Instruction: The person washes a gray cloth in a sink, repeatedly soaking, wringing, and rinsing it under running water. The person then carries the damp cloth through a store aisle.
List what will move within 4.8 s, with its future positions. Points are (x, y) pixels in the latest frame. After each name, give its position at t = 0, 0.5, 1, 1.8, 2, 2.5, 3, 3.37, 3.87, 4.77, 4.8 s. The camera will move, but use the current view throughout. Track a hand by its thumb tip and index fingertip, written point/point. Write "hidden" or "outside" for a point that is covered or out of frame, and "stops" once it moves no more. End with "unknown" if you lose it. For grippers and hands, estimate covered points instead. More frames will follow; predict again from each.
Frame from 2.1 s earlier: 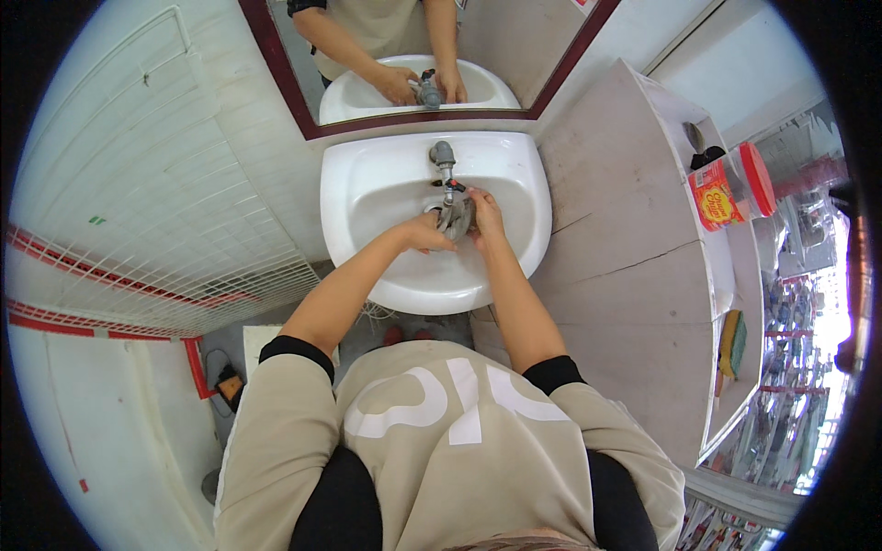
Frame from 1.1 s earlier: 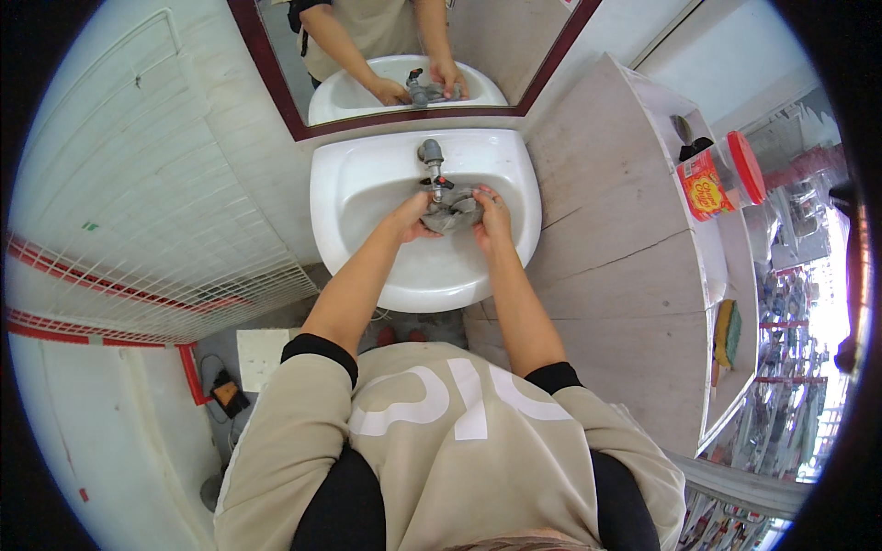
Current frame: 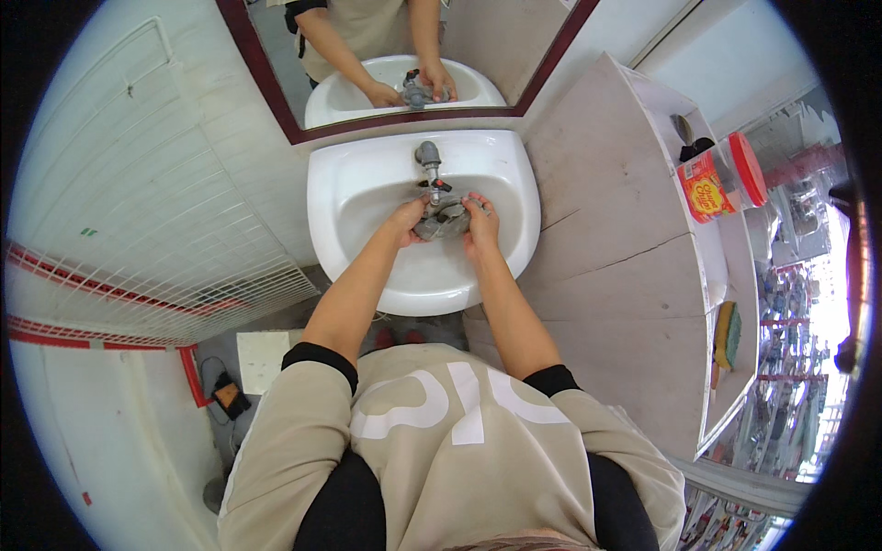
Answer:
gray cloth: (442, 219) (416, 218) (411, 223) (446, 221) (443, 220) (438, 217) (422, 220) (430, 220) (431, 227) (437, 241) (437, 240)
left hand: (429, 194)/(439, 206) (401, 197)/(412, 208) (395, 205)/(403, 214) (427, 203)/(438, 204) (430, 212)/(434, 210) (429, 251)/(413, 218) (430, 220)/(431, 230) (428, 211)/(435, 230) (425, 211)/(443, 235) (449, 253)/(449, 254) (449, 253)/(449, 254)
right hand: (464, 199)/(471, 193) (435, 198)/(438, 191) (428, 194)/(427, 192) (468, 206)/(469, 193) (465, 200)/(464, 191) (453, 192)/(444, 192) (456, 189)/(450, 204) (464, 189)/(457, 213) (464, 194)/(435, 204) (436, 208)/(429, 210) (435, 207)/(429, 209)

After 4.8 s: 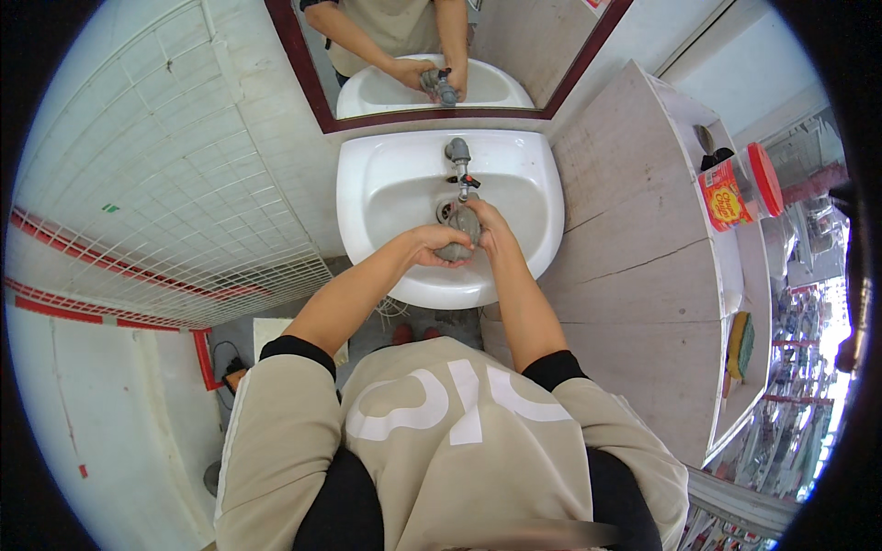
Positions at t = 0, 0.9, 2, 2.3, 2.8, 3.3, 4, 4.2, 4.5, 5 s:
gray cloth: (462, 231) (454, 217) (456, 214) (471, 211) (478, 205) (469, 201) (459, 217) stops
left hand: (473, 245)/(473, 246) (465, 239)/(449, 233) (470, 222)/(463, 217) (479, 211)/(477, 214) (481, 229)/(477, 215) (467, 224)/(466, 218) (469, 216)/(471, 229) (463, 228)/(464, 233) (464, 241)/(459, 241) (461, 246)/(452, 249)
right hand: (461, 199)/(455, 200) (455, 192)/(454, 199) (474, 190)/(469, 192) (488, 182)/(479, 183) (489, 181)/(490, 177) (487, 176)/(483, 177) (472, 187)/(457, 188) (466, 188)/(452, 186) (460, 190)/(453, 188) (452, 185)/(449, 197)

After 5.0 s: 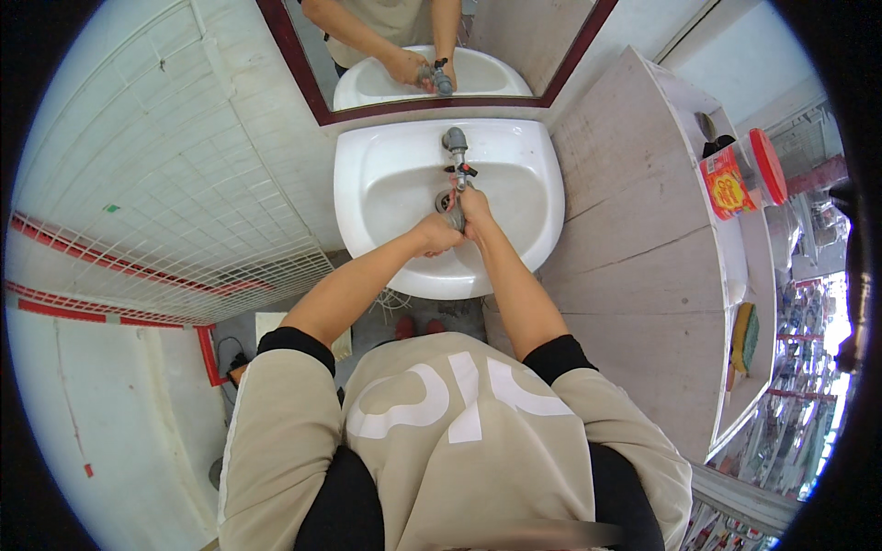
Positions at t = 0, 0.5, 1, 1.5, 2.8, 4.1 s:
gray cloth: (456, 216) (448, 221) (455, 213) (475, 185) (464, 210) (457, 224)
left hand: (461, 242)/(451, 244) (447, 241)/(439, 237) (467, 235)/(458, 234) (474, 212)/(464, 186) (465, 200)/(472, 211) (464, 220)/(463, 240)
right hand: (451, 180)/(448, 192) (446, 186)/(444, 202) (468, 183)/(465, 188) (504, 180)/(511, 174) (492, 187)/(495, 193) (457, 191)/(451, 195)

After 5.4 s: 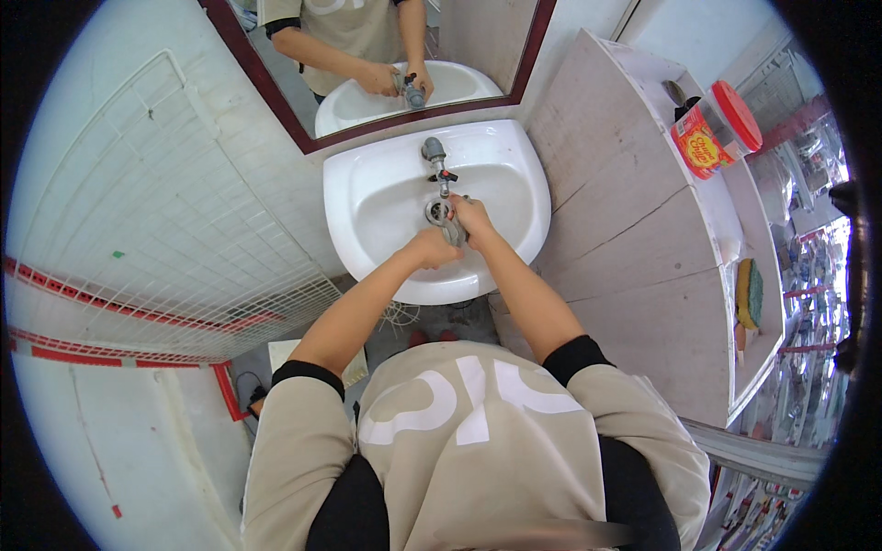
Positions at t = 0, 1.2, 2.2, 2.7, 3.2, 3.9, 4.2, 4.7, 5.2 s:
gray cloth: (453, 230) (436, 214) (497, 170) (448, 182) (452, 223) (445, 201) (447, 211) (443, 208) (451, 212)
left hand: (460, 258)/(446, 255) (421, 227)/(418, 216) (431, 204)/(423, 195) (373, 146)/(366, 144) (414, 226)/(411, 212) (420, 212)/(413, 201) (413, 204)/(410, 196) (415, 205)/(409, 201) (424, 199)/(439, 201)
right hand: (450, 194)/(447, 210) (470, 207)/(473, 202) (557, 68)/(549, 58) (569, 113)/(545, 110) (481, 205)/(488, 187) (462, 206)/(469, 196) (479, 239)/(479, 203) (468, 206)/(473, 186) (478, 230)/(472, 205)

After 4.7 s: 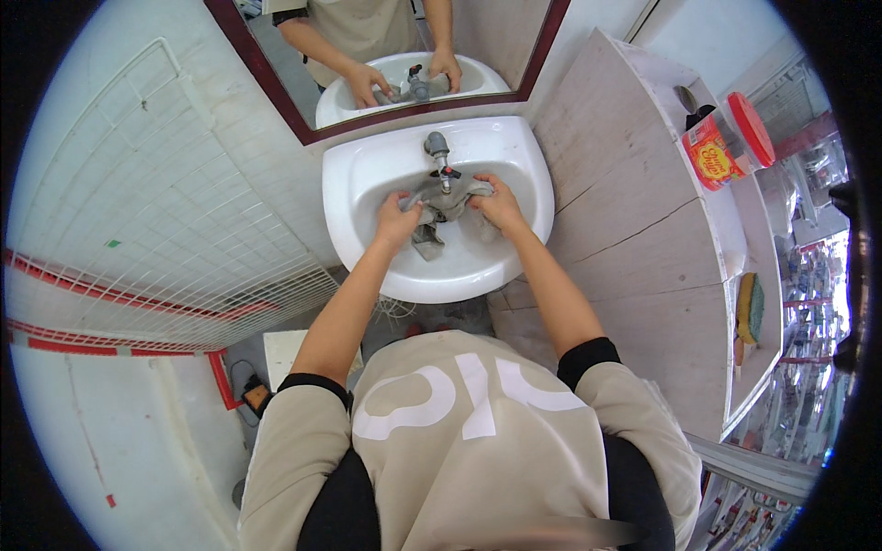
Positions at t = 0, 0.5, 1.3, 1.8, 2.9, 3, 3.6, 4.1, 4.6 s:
gray cloth: (444, 204) (452, 208) (461, 215) (462, 216) (448, 209) (450, 212) (439, 200) (446, 210) (444, 212)
left hand: (416, 200)/(410, 195) (425, 193)/(440, 196) (432, 201)/(451, 216) (431, 201)/(457, 199) (432, 194)/(439, 199) (437, 195)/(441, 198) (436, 193)/(435, 204) (428, 186)/(448, 194) (426, 197)/(435, 194)
right hand: (470, 203)/(475, 182) (479, 228)/(474, 202) (467, 215)/(461, 190) (484, 182)/(468, 187) (453, 194)/(452, 183) (454, 193)/(450, 185) (449, 190)/(440, 194) (456, 181)/(452, 181) (461, 188)/(453, 185)

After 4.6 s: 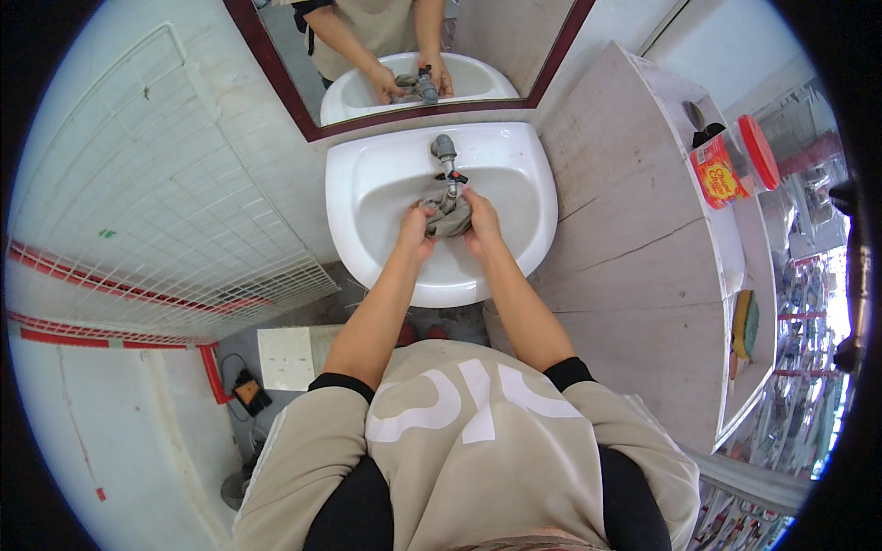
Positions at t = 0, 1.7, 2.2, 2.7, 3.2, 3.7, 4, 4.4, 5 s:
gray cloth: (446, 215) (428, 215) (456, 211) (438, 215) (435, 216) (448, 230) (445, 230) (451, 226) (441, 236)
left hand: (429, 199)/(438, 197) (408, 201)/(420, 206) (431, 189)/(452, 184) (415, 196)/(440, 192) (411, 196)/(437, 192) (419, 199)/(440, 205) (424, 205)/(429, 202) (428, 204)/(450, 211) (439, 212)/(452, 212)
right hand: (465, 192)/(457, 188) (436, 188)/(429, 194) (473, 172)/(469, 166) (463, 182)/(456, 172) (463, 180)/(460, 161) (445, 227)/(456, 216) (459, 229)/(464, 210) (472, 209)/(478, 192) (444, 241)/(442, 226)

